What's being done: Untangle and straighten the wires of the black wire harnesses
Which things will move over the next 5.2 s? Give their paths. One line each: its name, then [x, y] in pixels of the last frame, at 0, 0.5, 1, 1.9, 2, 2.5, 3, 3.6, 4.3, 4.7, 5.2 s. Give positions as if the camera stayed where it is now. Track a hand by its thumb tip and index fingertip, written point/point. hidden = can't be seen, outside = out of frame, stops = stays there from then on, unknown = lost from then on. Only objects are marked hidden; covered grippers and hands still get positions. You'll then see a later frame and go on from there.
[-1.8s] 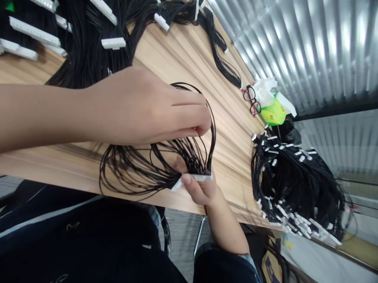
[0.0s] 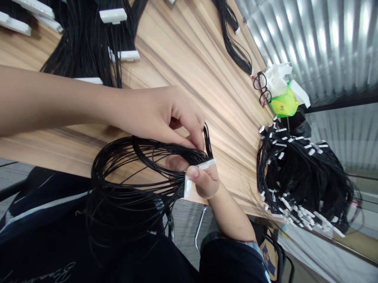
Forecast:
black wire harness with white connectors: [148, 173] [147, 170] [172, 150] [208, 109] [209, 110] [206, 104] [209, 112] [206, 110] [199, 113] [206, 106] [208, 108]
left hand: [197, 142]/[203, 156] [201, 140]/[200, 149] unknown
right hand: [184, 170]/[178, 179] [185, 167]/[179, 184] [205, 153]/[193, 170] [206, 136]/[191, 153] [211, 133]/[194, 152] [221, 133]/[201, 153] [215, 135]/[196, 156] [208, 135]/[193, 155] [225, 131]/[204, 153] [214, 139]/[193, 157] [216, 137]/[197, 157]

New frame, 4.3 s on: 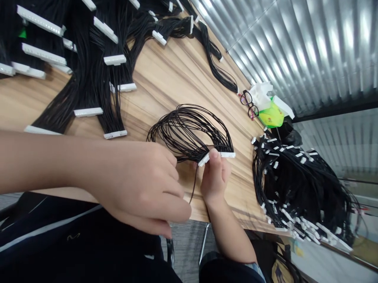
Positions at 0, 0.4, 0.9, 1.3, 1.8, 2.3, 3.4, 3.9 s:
black wire harness with white connectors: [190, 134] [196, 128] [197, 130] [199, 131] [204, 131] [204, 132] [288, 171] outside
left hand: [179, 225]/[161, 211] [186, 149]/[190, 151] [184, 145]/[187, 149] [188, 137]/[181, 144] [191, 153]/[181, 156] [193, 137]/[188, 140] [240, 147]/[277, 195] outside
right hand: [214, 149]/[199, 169] [205, 157]/[188, 174] [207, 155]/[191, 173] [203, 157]/[189, 173] [202, 153]/[188, 173] [204, 152]/[188, 171] [318, 190]/[299, 200] outside

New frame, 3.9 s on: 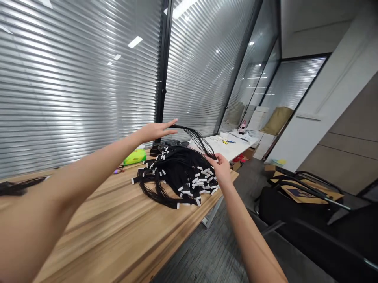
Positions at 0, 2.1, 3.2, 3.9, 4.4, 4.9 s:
black wire harness with white connectors: hidden hidden [8, 269] outside outside [10, 267]

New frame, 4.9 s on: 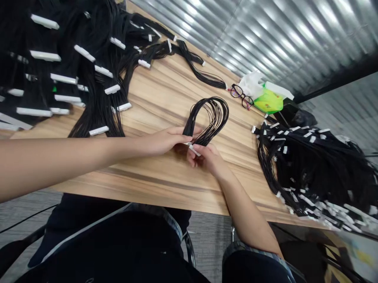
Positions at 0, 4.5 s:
black wire harness with white connectors: [207, 122] [182, 110]
left hand: [195, 139]/[203, 143] [196, 131]/[205, 137]
right hand: [191, 144]/[193, 158] [195, 133]/[179, 153]

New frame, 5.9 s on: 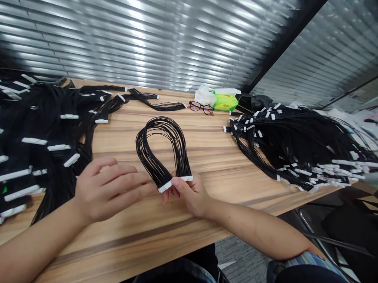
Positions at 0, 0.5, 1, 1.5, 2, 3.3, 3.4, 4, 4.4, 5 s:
black wire harness with white connectors: [164, 151] [160, 153] [159, 153] [183, 132] [165, 150] [137, 181] [140, 177] [164, 154] [165, 154] [162, 155]
left hand: [142, 179]/[160, 186] [138, 190]/[158, 193] [132, 186]/[150, 194] [143, 201]/[134, 209] [138, 161]/[140, 158] unknown
right hand: [172, 178]/[166, 200] [168, 186]/[164, 205] [168, 183]/[160, 206] [188, 160]/[188, 183] [172, 181]/[163, 200] [165, 213]/[164, 234] [165, 208]/[162, 228] [174, 184]/[167, 206] [173, 184]/[162, 203] [169, 183]/[167, 203]

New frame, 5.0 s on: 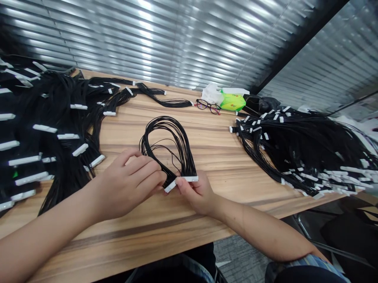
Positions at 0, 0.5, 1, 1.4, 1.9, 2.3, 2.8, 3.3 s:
black wire harness with white connectors: [169, 149] [182, 136] [166, 152] [150, 160] [179, 145] [174, 147] [172, 148] [171, 144]
left hand: [159, 181]/[156, 180] [148, 160]/[150, 159] [142, 151]/[146, 154] [135, 152]/[138, 152] [148, 163]/[151, 152] [144, 176]/[167, 184] [153, 182]/[165, 185] [159, 185]/[144, 190]
right hand: [176, 178]/[172, 197] [189, 160]/[187, 183] [179, 181]/[173, 205] [173, 189]/[171, 216] [188, 173]/[172, 190] [183, 177]/[174, 197] [179, 181]/[177, 201] [180, 165]/[177, 186]

